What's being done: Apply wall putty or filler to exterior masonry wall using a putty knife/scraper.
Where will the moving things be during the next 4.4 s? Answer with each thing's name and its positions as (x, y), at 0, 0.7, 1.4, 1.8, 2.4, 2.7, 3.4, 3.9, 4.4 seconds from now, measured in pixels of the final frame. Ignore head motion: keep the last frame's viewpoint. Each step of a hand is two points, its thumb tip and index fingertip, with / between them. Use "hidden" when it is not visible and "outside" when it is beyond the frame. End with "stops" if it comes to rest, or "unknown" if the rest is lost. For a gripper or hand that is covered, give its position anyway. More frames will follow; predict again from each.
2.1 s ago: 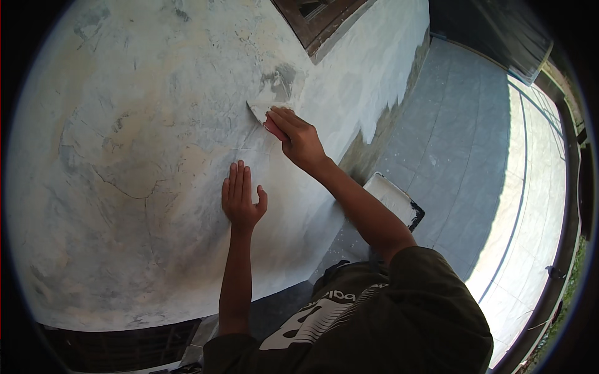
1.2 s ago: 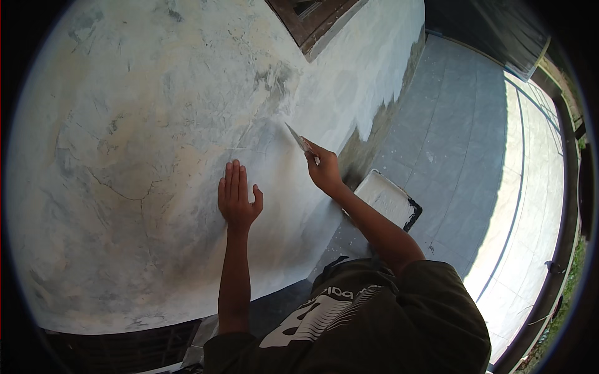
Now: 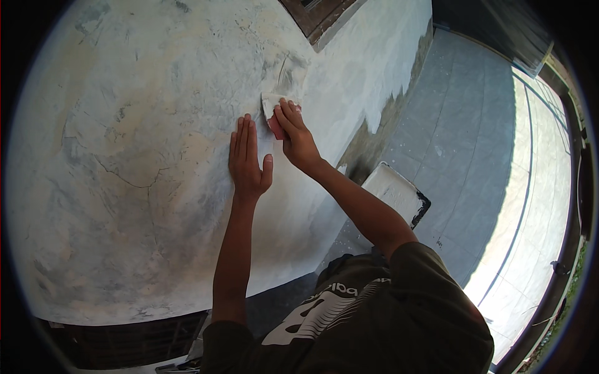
red putty scraper with white-coated blade: (275, 111) (284, 59) (284, 74) (299, 131) (284, 70) (286, 126) (280, 137) (308, 76) (281, 93)
right hand: (288, 128)/(281, 104) (296, 76)/(288, 57) (285, 94)/(284, 67) (311, 146)/(304, 128) (293, 92)/(285, 70) (306, 138)/(296, 123) (300, 149)/(288, 129) (312, 92)/(308, 72) (295, 112)/(284, 92)

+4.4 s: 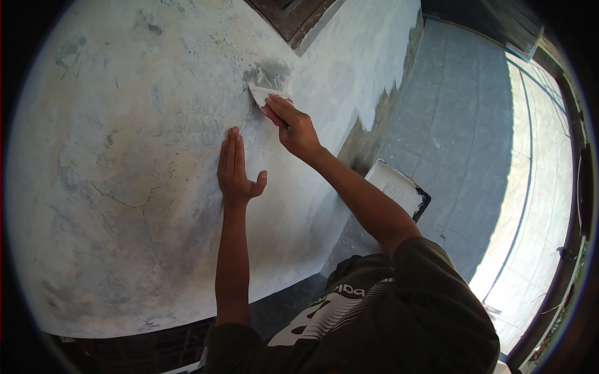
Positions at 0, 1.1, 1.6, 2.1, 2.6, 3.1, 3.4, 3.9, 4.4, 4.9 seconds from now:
red putty scraper with white-coated blade: (267, 101) (304, 126) (269, 85) (291, 92) (266, 137) (293, 87) (263, 96) (283, 161) (264, 81) (251, 136)
right hand: (283, 119)/(270, 100) (314, 139)/(304, 125) (275, 108)/(268, 85) (298, 112)/(294, 90) (282, 153)/(269, 132) (296, 105)/(294, 85) (264, 123)/(258, 94) (301, 177)/(287, 160) (271, 105)/(259, 75) (259, 155)/(244, 136)

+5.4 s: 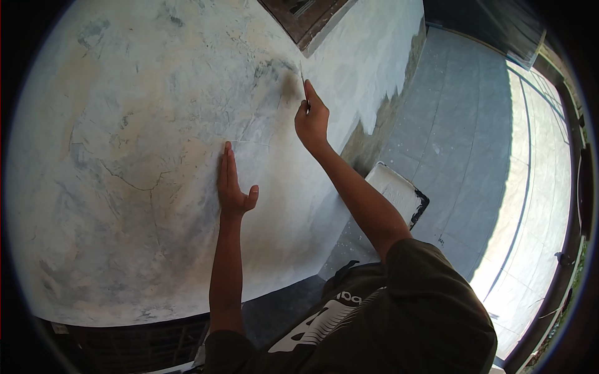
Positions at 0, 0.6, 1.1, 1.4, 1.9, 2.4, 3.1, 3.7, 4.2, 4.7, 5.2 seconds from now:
red putty scraper with white-coated blade: (304, 86) (293, 145) (262, 93) (260, 150) (275, 82) (297, 172) (264, 90) (290, 66) (275, 173) (309, 155) (281, 93)
right hand: (305, 102)/(305, 80) (301, 160)/(296, 139) (263, 121)/(254, 93) (269, 169)/(254, 154) (278, 105)/(274, 79) (312, 184)/(300, 169) (267, 114)/(256, 88) (297, 84)/(295, 60) (299, 186)/(278, 169) (318, 162)/(311, 146) (276, 114)/(275, 88)

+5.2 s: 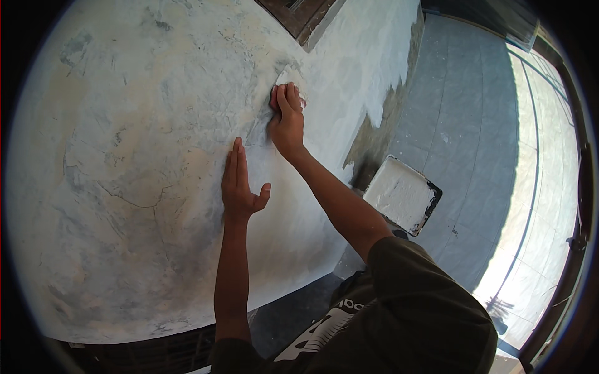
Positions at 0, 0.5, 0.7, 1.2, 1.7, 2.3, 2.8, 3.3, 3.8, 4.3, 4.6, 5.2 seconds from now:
red putty scraper with white-coated blade: (286, 89) (316, 118) (302, 80) (295, 198) (316, 96) (285, 118) (304, 83) (305, 193) (310, 93) (278, 137) (312, 122) (307, 180)
left hand: (268, 180)/(241, 144) (266, 184)/(238, 148) (272, 180)/(245, 142) (257, 189)/(224, 146) (265, 183)/(235, 144) (269, 183)/(241, 144) (271, 181)/(245, 143) (270, 185)/(239, 145) (273, 179)/(243, 141) (274, 170)/(246, 136) unknown
right hand: (282, 112)/(279, 84) (323, 135)/(320, 115) (299, 99)/(303, 73) (315, 207)/(298, 195) (321, 115)/(319, 95) (287, 139)/(275, 121) (308, 105)/(308, 83) (317, 207)/(304, 194) (318, 108)/(314, 91) (284, 158)/(274, 142) (319, 140)/(315, 119) (319, 193)/(307, 176)

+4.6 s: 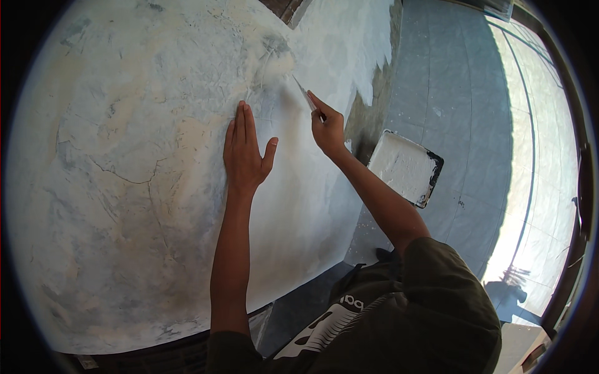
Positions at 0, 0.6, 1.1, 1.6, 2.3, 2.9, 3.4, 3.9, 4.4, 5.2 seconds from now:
red putty scraper with white-coated blade: (306, 95) (307, 157) (295, 63) (278, 117) (282, 132) (317, 92) (274, 66) (316, 84) (290, 140) (277, 53)
right hand: (315, 112)/(309, 92) (321, 168)/(307, 152) (302, 77)/(298, 59) (283, 138)/(273, 120) (288, 150)/(277, 133) (321, 99)/(318, 84) (274, 92)/(267, 65) (324, 90)/(317, 78) (310, 150)/(295, 134) (281, 74)/(274, 54)

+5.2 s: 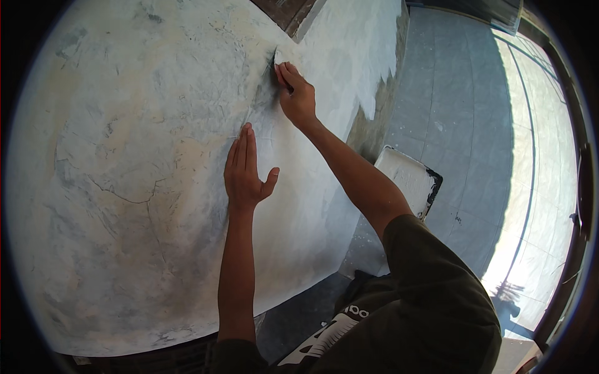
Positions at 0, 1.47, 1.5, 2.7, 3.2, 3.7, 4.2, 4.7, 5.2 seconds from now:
red putty scraper with white-coated blade: (282, 66) (316, 88) (312, 79) (284, 110) (317, 95) (268, 107) (285, 74) (324, 153) (286, 79)
right hand: (284, 88)/(278, 68) (321, 114)/(315, 93) (317, 99)/(313, 76) (304, 129)/(288, 109) (322, 111)/(320, 96) (277, 133)/(264, 111) (291, 98)/(284, 76) (334, 167)/(327, 150) (287, 100)/(284, 79)

